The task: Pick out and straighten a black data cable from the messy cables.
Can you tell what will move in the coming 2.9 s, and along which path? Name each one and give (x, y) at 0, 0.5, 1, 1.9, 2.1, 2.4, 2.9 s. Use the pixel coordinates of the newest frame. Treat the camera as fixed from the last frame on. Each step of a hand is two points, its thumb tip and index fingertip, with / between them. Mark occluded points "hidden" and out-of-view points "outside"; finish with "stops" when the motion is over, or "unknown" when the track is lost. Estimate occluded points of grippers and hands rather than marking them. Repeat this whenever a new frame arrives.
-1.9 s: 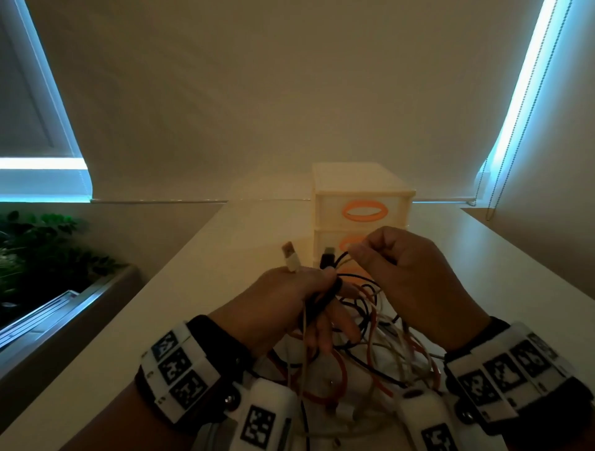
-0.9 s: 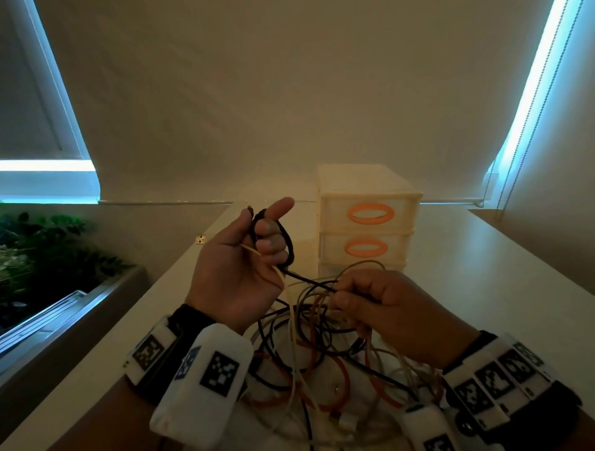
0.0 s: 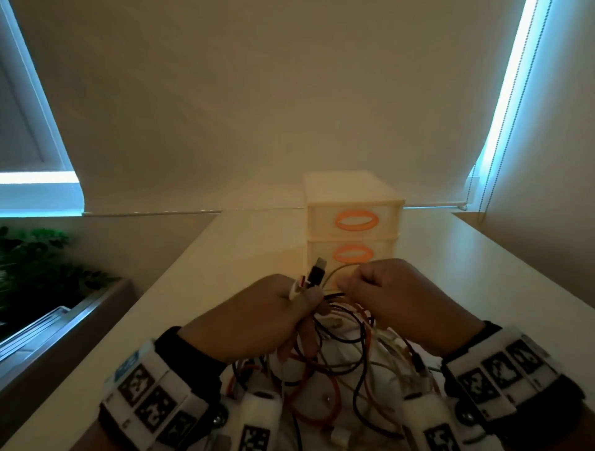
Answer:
black USB data cable: (314, 312) (299, 256) (265, 245) (275, 263) (294, 269) (304, 286) (274, 262)
white USB cable: (294, 296) (259, 266) (277, 281) (261, 315) (272, 319) (290, 317) (288, 298)
left hand: (321, 281)/(329, 327) (292, 239)/(316, 230) (233, 215)/(277, 207) (249, 216)/(297, 212) (291, 241)/(338, 262) (309, 257)/(337, 281) (249, 228)/(289, 223)
right hand: (339, 275)/(353, 303) (323, 289)/(306, 277) (309, 286)/(304, 319) (341, 261)/(359, 285) (346, 245)/(350, 263) (339, 247)/(335, 260) (317, 290)/(314, 308)

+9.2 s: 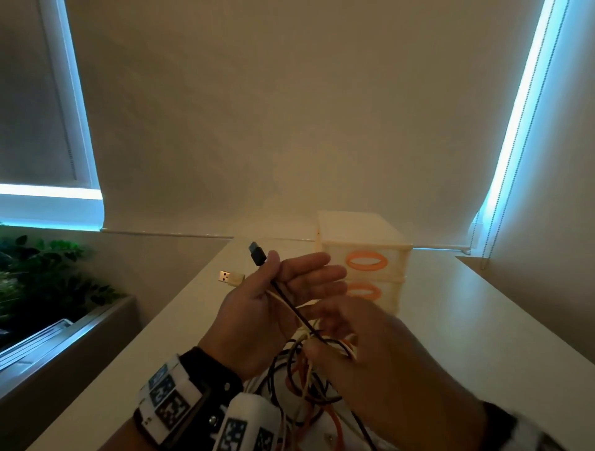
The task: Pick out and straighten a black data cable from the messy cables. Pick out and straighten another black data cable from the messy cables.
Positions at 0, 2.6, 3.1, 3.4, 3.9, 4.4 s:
black USB data cable: hidden hidden hidden hidden (269, 409) (263, 436)
white USB cable: hidden hidden hidden hidden (255, 387) (245, 419)

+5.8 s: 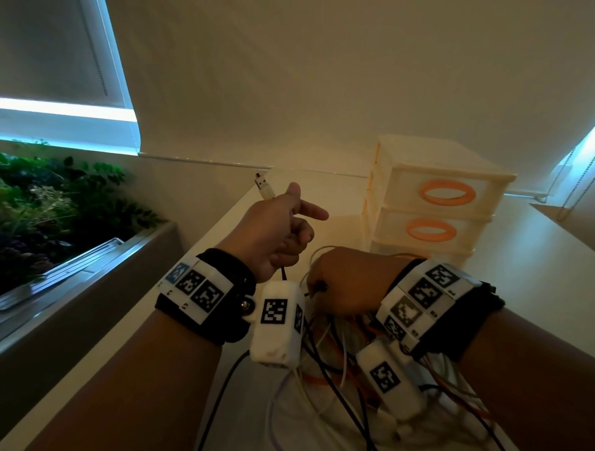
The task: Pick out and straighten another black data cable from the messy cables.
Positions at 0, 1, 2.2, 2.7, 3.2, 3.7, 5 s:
black USB data cable: (311, 349) (314, 334) (322, 265) (301, 261) (306, 283) (300, 271) (326, 285)
black data cable: (321, 302) (326, 279) (340, 267) (333, 227) (333, 198) (309, 215) (349, 228)
white USB cable: (299, 381) (304, 357) (316, 272) (304, 247) (311, 279) (307, 259) (334, 281)
tangle of colored cables: (358, 363) (379, 348) (378, 314) (396, 321) (438, 331) stops
left hand: (294, 184)/(321, 217) (287, 180)/(318, 210) (317, 171)/(345, 182) (255, 150)/(267, 152) (321, 178)/(353, 207) (272, 163)/(313, 166) (366, 215)/(409, 244)
right hand: (308, 297)/(327, 302) (329, 259)/(328, 267) (318, 186)/(305, 191) (368, 244)/(362, 259) (343, 165)/(345, 178) (336, 206)/(337, 240) (390, 172)/(384, 202)

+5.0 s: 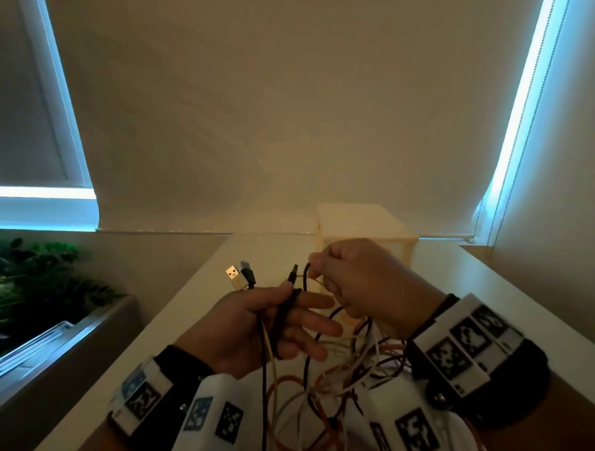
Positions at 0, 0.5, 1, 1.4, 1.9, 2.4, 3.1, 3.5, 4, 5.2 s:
black USB data cable: (263, 358) (253, 350) (252, 350) (254, 355) (239, 341) (236, 342) (244, 346) (253, 342) (252, 343) (210, 356)
black data cable: (296, 293) (256, 293) (264, 292) (279, 293) (234, 280) (235, 286) (249, 296) (259, 280) (255, 276) (215, 281)
white USB cable: (271, 353) (258, 337) (257, 340) (263, 355) (241, 328) (238, 327) (252, 337) (263, 334) (262, 332) (211, 336)
tangle of colored cables: (339, 386) (339, 386) (339, 386) (339, 386) (339, 386) (303, 412) (307, 405) (313, 412) (310, 415) (320, 403)
left hand: (295, 287)/(332, 310) (221, 250)/(253, 240) (233, 245)/(267, 234) (280, 273)/(314, 299) (205, 247)/(239, 234) (208, 242)/(235, 226) (224, 239)/(262, 235) (236, 243)/(273, 242) (229, 244)/(263, 238) (158, 232)/(181, 217)
right hand: (310, 250)/(308, 275) (290, 314)/(290, 336) (303, 305)/(300, 323) (292, 256)/(297, 275) (276, 311)/(274, 332) (273, 325)/(280, 348) (299, 325)/(290, 333) (310, 327)/(303, 341) (296, 328)/(291, 344) (329, 341)/(328, 338)

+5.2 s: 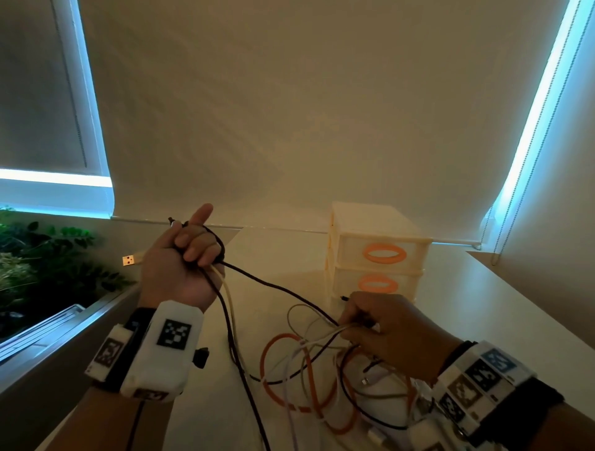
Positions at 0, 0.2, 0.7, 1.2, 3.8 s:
black USB data cable: (231, 339) (222, 340) (263, 345) (269, 345) hidden
black data cable: (237, 270) (228, 270) (273, 280) (295, 285) hidden
white USB cable: (232, 321) (216, 335) (269, 326) (276, 336) hidden
tangle of colored cables: (344, 381) (346, 388) (349, 393) stops
left hand: (187, 220)/(209, 207) (173, 226)/(192, 211) (248, 232)/(278, 225) (273, 236)/(313, 236) unknown
right hand: (344, 332)/(344, 329) (364, 349)/(365, 345) (278, 297)/(274, 293) (325, 258)/(330, 274) unknown

